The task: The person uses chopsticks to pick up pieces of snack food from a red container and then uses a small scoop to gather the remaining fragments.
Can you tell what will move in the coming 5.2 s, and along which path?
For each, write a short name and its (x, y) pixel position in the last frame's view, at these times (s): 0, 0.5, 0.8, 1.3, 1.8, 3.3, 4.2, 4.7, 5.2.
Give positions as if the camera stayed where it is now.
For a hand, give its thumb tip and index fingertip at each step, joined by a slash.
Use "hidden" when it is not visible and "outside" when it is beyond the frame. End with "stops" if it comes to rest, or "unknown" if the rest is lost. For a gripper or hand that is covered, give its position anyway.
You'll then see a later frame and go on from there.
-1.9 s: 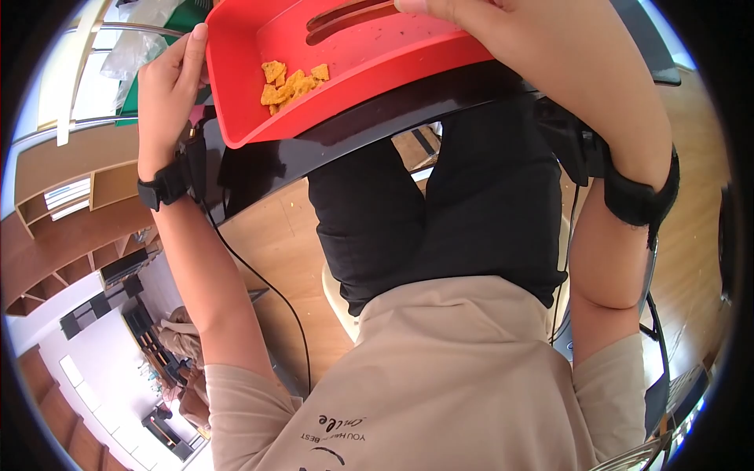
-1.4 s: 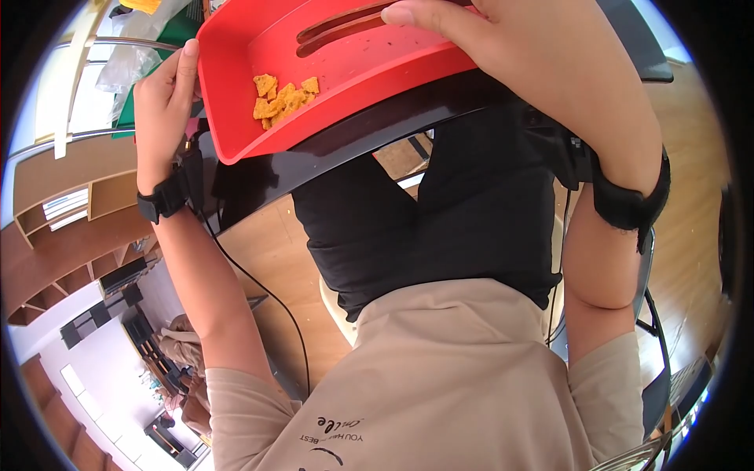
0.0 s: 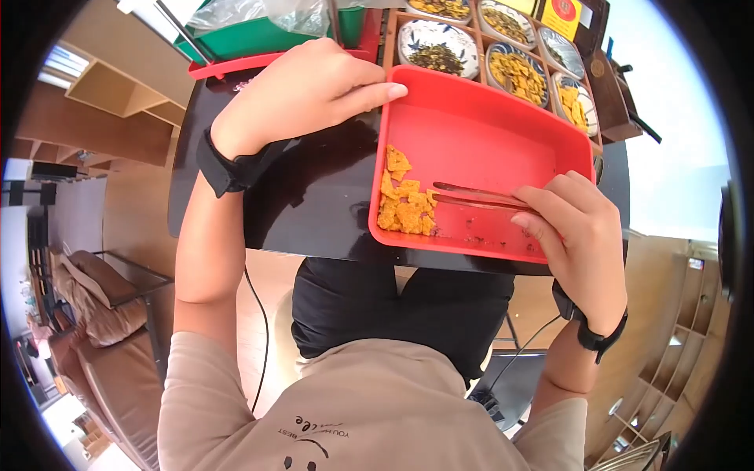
red plastic container: (477, 168) (465, 162) (464, 161) (467, 161) (465, 162) (466, 162) (459, 162) (460, 162) (478, 161)
brown wooden tongs: (487, 198) (458, 168) (454, 155) (446, 148) (449, 150) (474, 153) (463, 180) (454, 187) (586, 91)
yellow snack piece: hidden hidden hidden hidden hidden hidden hidden (400, 193) (545, 62)
right hand: (522, 218)/(528, 194) (494, 187)/(493, 160) (488, 170)/(480, 141) (485, 164)/(465, 136) (501, 168)/(471, 135) (496, 160)/(526, 167) (497, 190)/(519, 184) (484, 195)/(506, 184) (603, 120)/(614, 130)

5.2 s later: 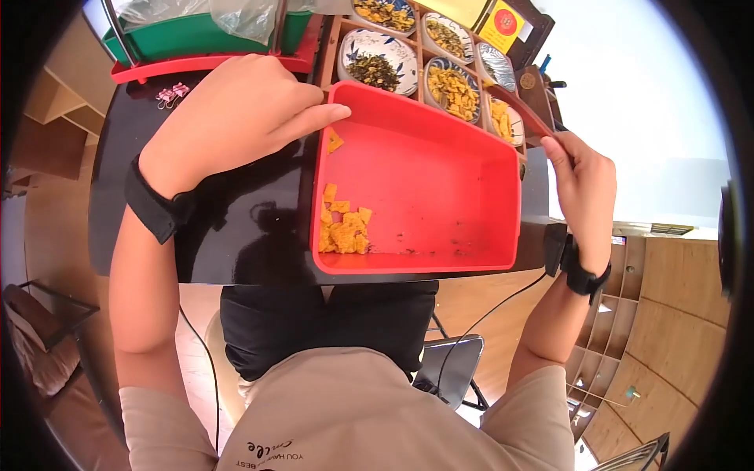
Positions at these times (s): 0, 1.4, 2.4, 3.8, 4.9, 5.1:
red plastic container: (417, 183) (397, 184) (398, 182) (413, 182) (397, 182) (395, 181)
brown wooden tongs: (524, 113) (414, 222) (395, 225) (539, 133) (408, 211) (404, 214)
right hand: (538, 141)/(546, 148) (437, 232)/(468, 235) (413, 238)/(449, 237) (555, 158)/(561, 188) (424, 226)/(463, 232) (419, 229)/(458, 235)

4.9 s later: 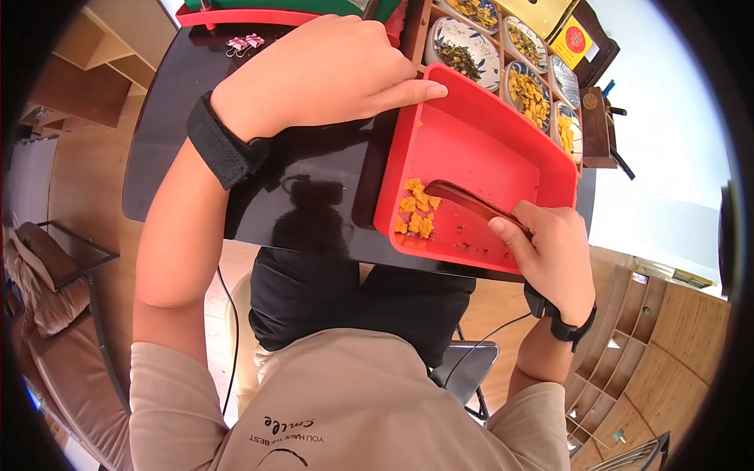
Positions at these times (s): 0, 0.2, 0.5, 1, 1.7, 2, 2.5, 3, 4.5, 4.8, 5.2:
brown wooden tongs: (476, 205) (471, 207) (467, 213) (564, 159) (547, 198) (487, 208) (467, 203) (473, 203) (489, 211) (482, 215) (484, 219)
yellow snack piece: hidden hidden (411, 200) (530, 128) hidden hidden hidden hidden hidden hidden hidden
right hand: (491, 223)/(523, 236) (485, 225)/(518, 237) (482, 231)/(516, 240) (574, 192)/(587, 220) (558, 219)/(571, 235) (499, 230)/(527, 236) (479, 222)/(517, 229) (488, 223)/(521, 234) (502, 229)/(531, 235) (495, 233)/(526, 237) (498, 236)/(528, 241)

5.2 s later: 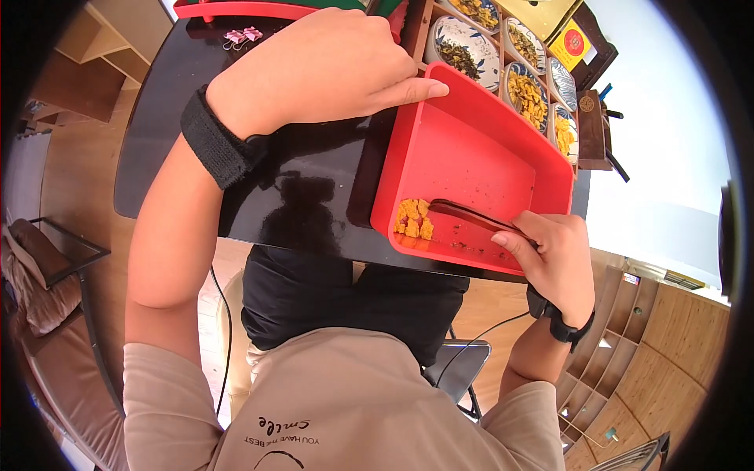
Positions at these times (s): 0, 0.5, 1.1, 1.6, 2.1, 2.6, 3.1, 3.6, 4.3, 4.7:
brown wooden tongs: (481, 219) (483, 228) (477, 234) (602, 154) (528, 194) (453, 214) (449, 215) (454, 211) stops
yellow snack piece: hidden hidden (422, 225) (580, 127) hidden hidden hidden hidden hidden hidden
right hand: (494, 236)/(524, 242) (498, 247)/(530, 252) (493, 251)/(524, 254) (605, 182)/(605, 208) (538, 216)/(554, 227) (462, 235)/(503, 245) (462, 239)/(501, 250) (467, 235)/(506, 246) (462, 231)/(503, 241) (467, 228)/(507, 243)

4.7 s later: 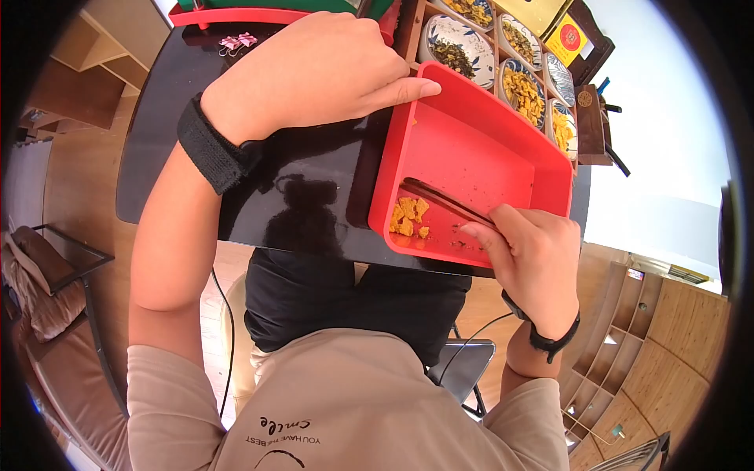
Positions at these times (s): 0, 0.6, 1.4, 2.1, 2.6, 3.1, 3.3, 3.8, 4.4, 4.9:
red plastic container: (469, 173) (469, 174) (469, 174) (469, 174) (469, 173) (470, 175) (471, 176) (477, 176) (480, 177) (495, 181)
brown wooden tongs: (454, 206) (453, 202) (472, 189) (485, 147) (461, 122) (463, 129) (463, 134) (472, 138) (470, 146) (599, 142)
right hand: (466, 226)/(506, 240) (462, 223)/(503, 234) (482, 213)/(518, 226) (524, 169)/(517, 141) (498, 142)/(473, 110) (503, 158)/(484, 128) (493, 149)/(482, 122) (502, 137)/(498, 128) (496, 157)/(500, 148) (614, 161)/(614, 163)

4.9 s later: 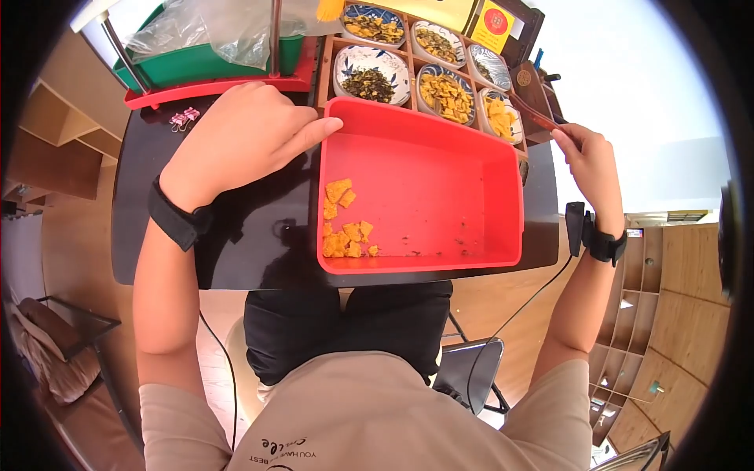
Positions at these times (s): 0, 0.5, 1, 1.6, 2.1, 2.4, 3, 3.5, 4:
red plastic container: (421, 188) (413, 187) (402, 186) stops
brown wooden tongs: (537, 117) (445, 173) (399, 213) (381, 219) (431, 220) (445, 203) (439, 214) (445, 208) (454, 212)
right hand: (556, 130)/(559, 132) (494, 166)/(474, 149) (463, 219)/(427, 206) (452, 222)/(409, 203) (486, 232)/(456, 213) (506, 191)/(474, 176) (490, 192)/(456, 190) (486, 183)/(468, 174) (481, 187)/(487, 186)

